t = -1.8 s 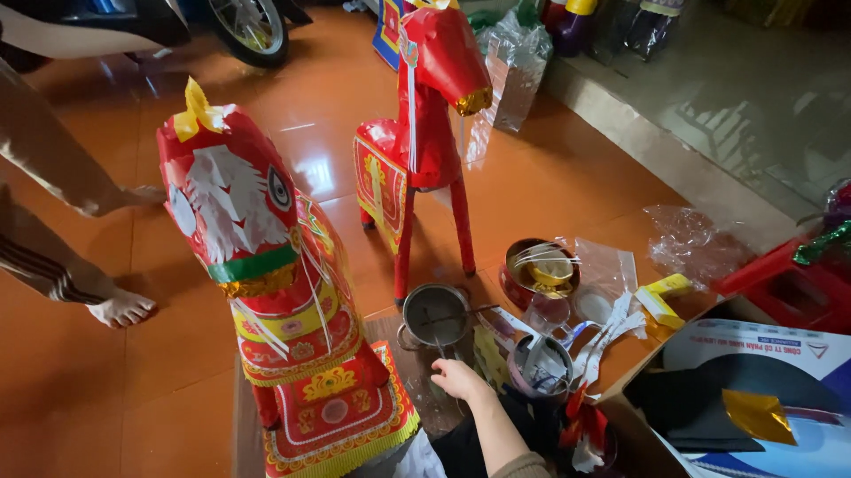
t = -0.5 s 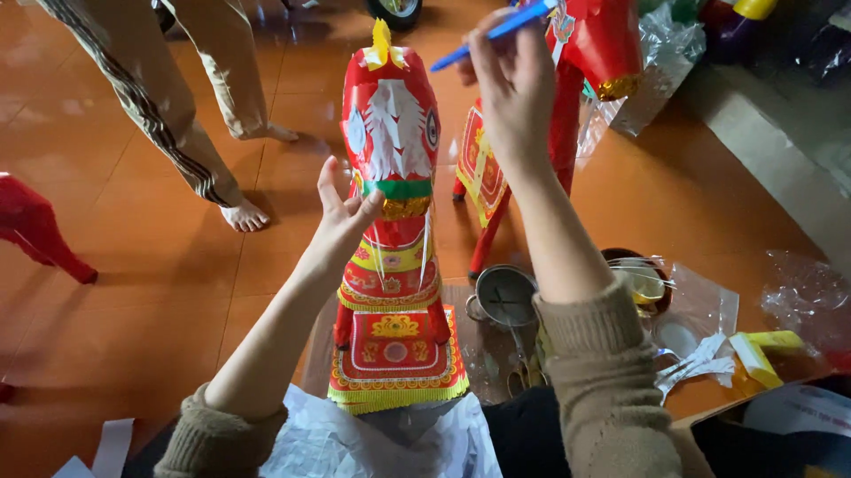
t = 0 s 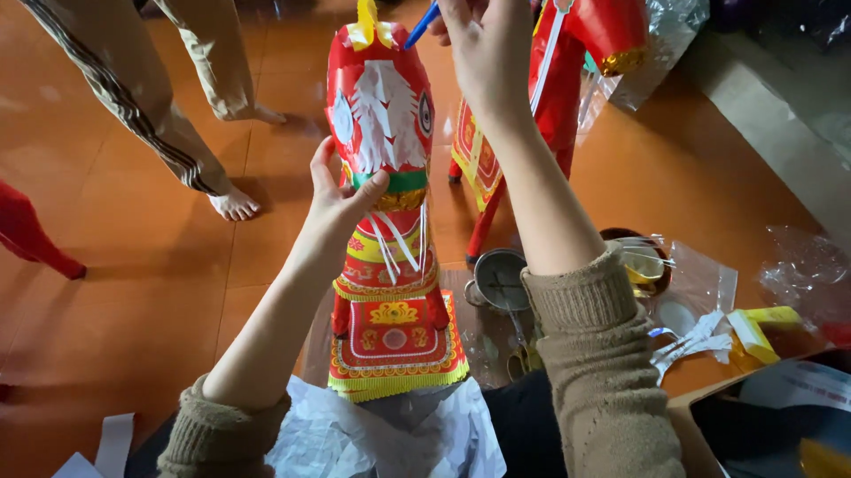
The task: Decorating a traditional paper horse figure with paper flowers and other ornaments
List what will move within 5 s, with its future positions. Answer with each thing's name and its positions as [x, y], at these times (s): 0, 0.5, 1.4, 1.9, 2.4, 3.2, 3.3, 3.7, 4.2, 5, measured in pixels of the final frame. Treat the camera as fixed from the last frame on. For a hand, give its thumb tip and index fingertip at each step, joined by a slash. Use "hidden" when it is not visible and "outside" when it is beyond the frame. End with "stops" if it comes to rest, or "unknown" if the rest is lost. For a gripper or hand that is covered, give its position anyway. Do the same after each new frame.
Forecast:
red paper horse with white face and green band: [386, 206] [386, 200] [389, 202] [396, 234] [401, 250] [402, 256] [403, 256] [409, 255] [400, 249] [389, 254]
blue ballpoint pen: [428, 19] outside outside [494, 64] [490, 84] [295, 114] [268, 114] [256, 116] [283, 135] [500, 112]
left hand: [380, 174]/[341, 138] [378, 175]/[343, 139] [377, 184]/[340, 139] [378, 287]/[335, 211] [378, 340]/[333, 249] [384, 338]/[329, 250] [383, 337]/[331, 250] [372, 337]/[333, 249] [375, 332]/[334, 248] [370, 341]/[323, 245]
right hand: outside outside outside [472, 64]/outside [467, 83]/outside [298, 146]/[280, 47] [278, 147]/[211, 57] [273, 137]/[172, 50] [297, 159]/[220, 82] [473, 113]/[577, 20]

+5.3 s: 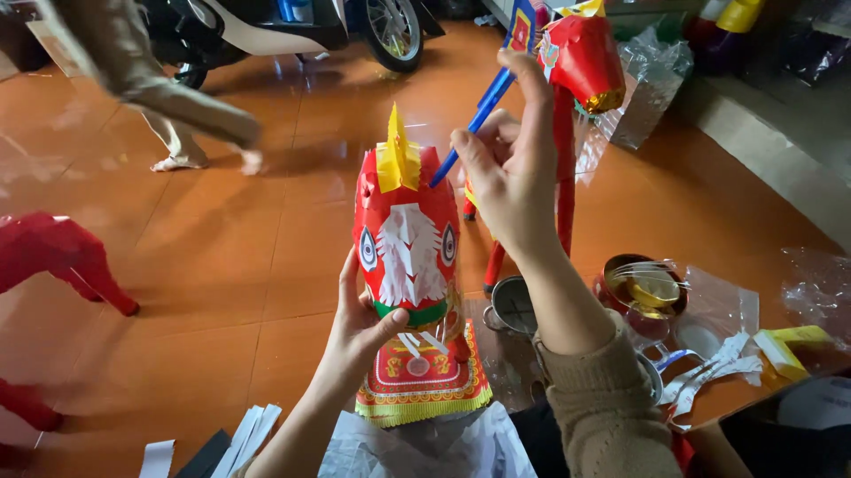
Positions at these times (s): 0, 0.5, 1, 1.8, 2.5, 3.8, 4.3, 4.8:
red paper horse with white face and green band: [407, 272] [409, 256] [400, 232] stops
blue ballpoint pen: [473, 126] [502, 112] [481, 329] [487, 358] [492, 380] stops
red and yellow paper ear: hidden hidden hidden hidden hidden hidden [534, 363] [483, 385]
red and yellow paper ear: hidden hidden hidden hidden hidden hidden [536, 357] [487, 382]
left hand: [401, 313]/[361, 247] [404, 281]/[362, 225] [387, 206]/[367, 180] [373, 359]/[367, 333] [377, 363]/[356, 344] [398, 428]/[403, 403] [464, 418]/[469, 397] [461, 425]/[457, 391]
right hand: [458, 129]/[502, 63] [481, 118]/[552, 65] [482, 338]/[477, 306] [455, 350]/[470, 326] [519, 356]/[526, 355] unknown

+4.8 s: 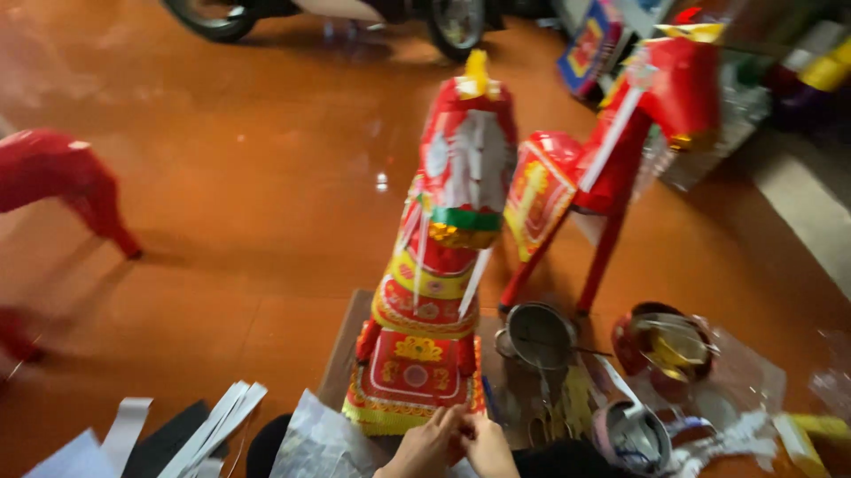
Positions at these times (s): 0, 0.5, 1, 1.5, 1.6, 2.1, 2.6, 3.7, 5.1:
red and yellow paper ear: [491, 409] [432, 422] [422, 408] [424, 396] [423, 394] [401, 395] [392, 390] [413, 371] hidden
red and yellow paper ear: [495, 407] [438, 424] [429, 411] [426, 400] [425, 398] [403, 399] [397, 395] [416, 374] hidden
thin dark glue stick: [544, 382] [544, 382] [544, 382] [544, 382] [544, 382] [536, 347] [512, 372] [469, 418] [812, 214]
left hand: [462, 448]/[464, 412] [439, 443]/[443, 399] [419, 424]/[420, 417] [423, 419]/[423, 413] [425, 419]/[427, 413] [415, 412]/[411, 416] [410, 411]/[408, 403] [418, 382]/[422, 384] [391, 414]/[395, 395]
right hand: [460, 437]/[451, 426] [447, 431]/[444, 415] [437, 424]/[440, 410] [440, 424]/[436, 403] [445, 433]/[435, 405] [532, 372]/[537, 356] [509, 388]/[515, 379] [501, 444]/[490, 429] [801, 276]/[795, 258]

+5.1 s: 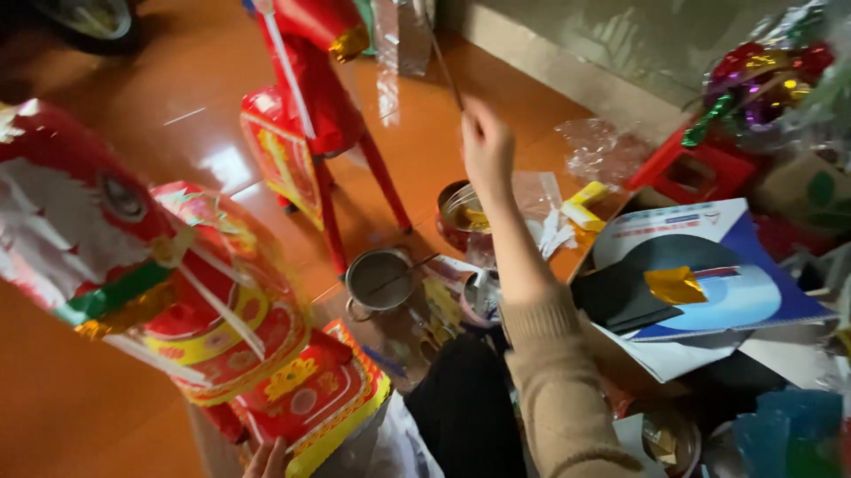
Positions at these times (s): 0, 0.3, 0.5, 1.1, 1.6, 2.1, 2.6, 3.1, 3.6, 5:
red and yellow paper ear: hidden [275, 437] [275, 431] [262, 450] [263, 413] [261, 417] [266, 421] [280, 405] [266, 387] outside
red and yellow paper ear: hidden [281, 438] [282, 431] [268, 447] [266, 411] [264, 416] [266, 422] [286, 389] [309, 345] [92, 64]
thin dark glue stick: [443, 64] [471, 21] [414, 205] [376, 297] [344, 344] [333, 401] [330, 399] hidden hidden hidden
left hand: [285, 461]/[279, 441] [285, 445]/[277, 428] [287, 441]/[297, 446] [271, 459]/[279, 451] [279, 415]/[289, 419] [275, 424]/[286, 421] [275, 432]/[284, 430] [310, 423]/[312, 427] [299, 411]/[297, 399] outside
right hand: [467, 119]/[455, 107] [487, 47]/[476, 42] [440, 208]/[437, 206] [406, 307]/[404, 314] [400, 353]/[387, 347] [386, 392]/[376, 390] [383, 388]/[375, 387] [366, 322]/[351, 307] [320, 388]/[310, 383] [142, 161]/[50, 96]

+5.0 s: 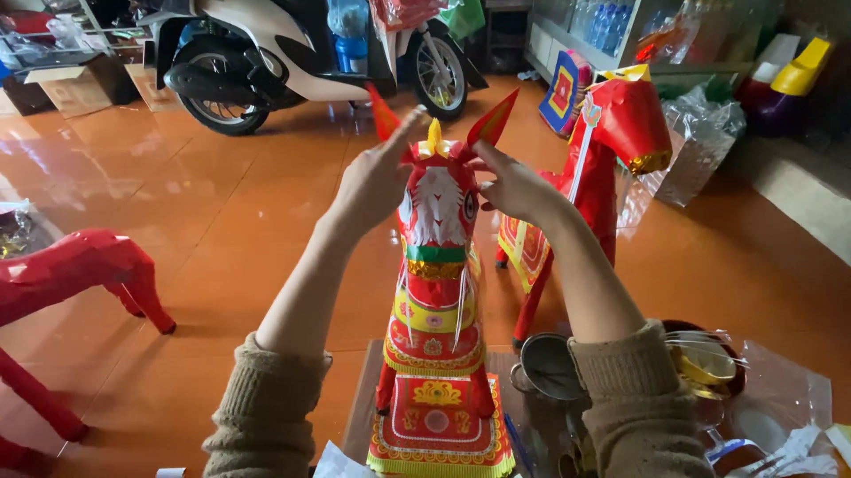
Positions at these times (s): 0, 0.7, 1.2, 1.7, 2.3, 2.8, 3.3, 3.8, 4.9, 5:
red paper horse with white face and green band: [436, 272] [436, 272] [436, 272] [436, 272] [436, 272] [436, 272] [436, 272] [434, 278] [498, 339] [498, 339]
red and yellow paper ear: [491, 125] [485, 126] [482, 129] [474, 126] [473, 126] [474, 124] [476, 128] [476, 128] hidden hidden
left hand: [412, 169]/[422, 109] [409, 175]/[434, 127] [408, 165]/[431, 130] [402, 168]/[437, 138] [418, 169]/[431, 120] [436, 136]/[438, 107] [394, 152]/[394, 123] [396, 242]/[417, 230] [394, 409]/[402, 406] [401, 412]/[407, 407]
right hand: [481, 182]/[463, 134] [492, 186]/[465, 154] [478, 180]/[454, 161] [471, 177]/[453, 164] [468, 171]/[457, 176] [490, 181]/[456, 167] [491, 228]/[482, 216] [465, 268]/[456, 250] [583, 420]/[581, 422] [618, 438]/[618, 439]

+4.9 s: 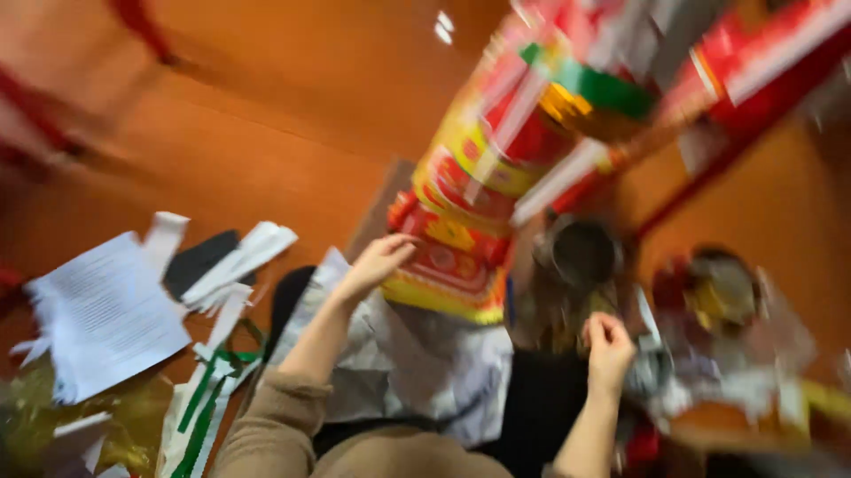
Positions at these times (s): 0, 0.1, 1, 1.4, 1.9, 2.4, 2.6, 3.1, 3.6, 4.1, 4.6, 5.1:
small purple paper flower: hidden hidden hidden hidden hidden [507, 330] [481, 337] [478, 344] [469, 357] [447, 363] [484, 374] [598, 448]
left hand: [413, 249]/[421, 246] [420, 255]/[426, 250] [448, 284]/[451, 283] [453, 289]/[456, 288] [463, 297]/[465, 294] [498, 333]/[504, 307] [477, 332]/[478, 317] [472, 343]/[473, 340] [460, 354]/[460, 353] [439, 361]/[439, 364] [480, 380]/[479, 370] [592, 437]/[594, 437]
right hand: [594, 319]/[590, 319] [617, 344]/[616, 344] outside/[623, 474] [612, 444]/[614, 440] [616, 427]/[614, 431] [516, 331]/[511, 329] [489, 331]/[485, 333] [485, 343]/[486, 346] [487, 355]/[485, 352] [460, 373]/[456, 370] [485, 378]/[485, 369] [639, 431]/[638, 421]

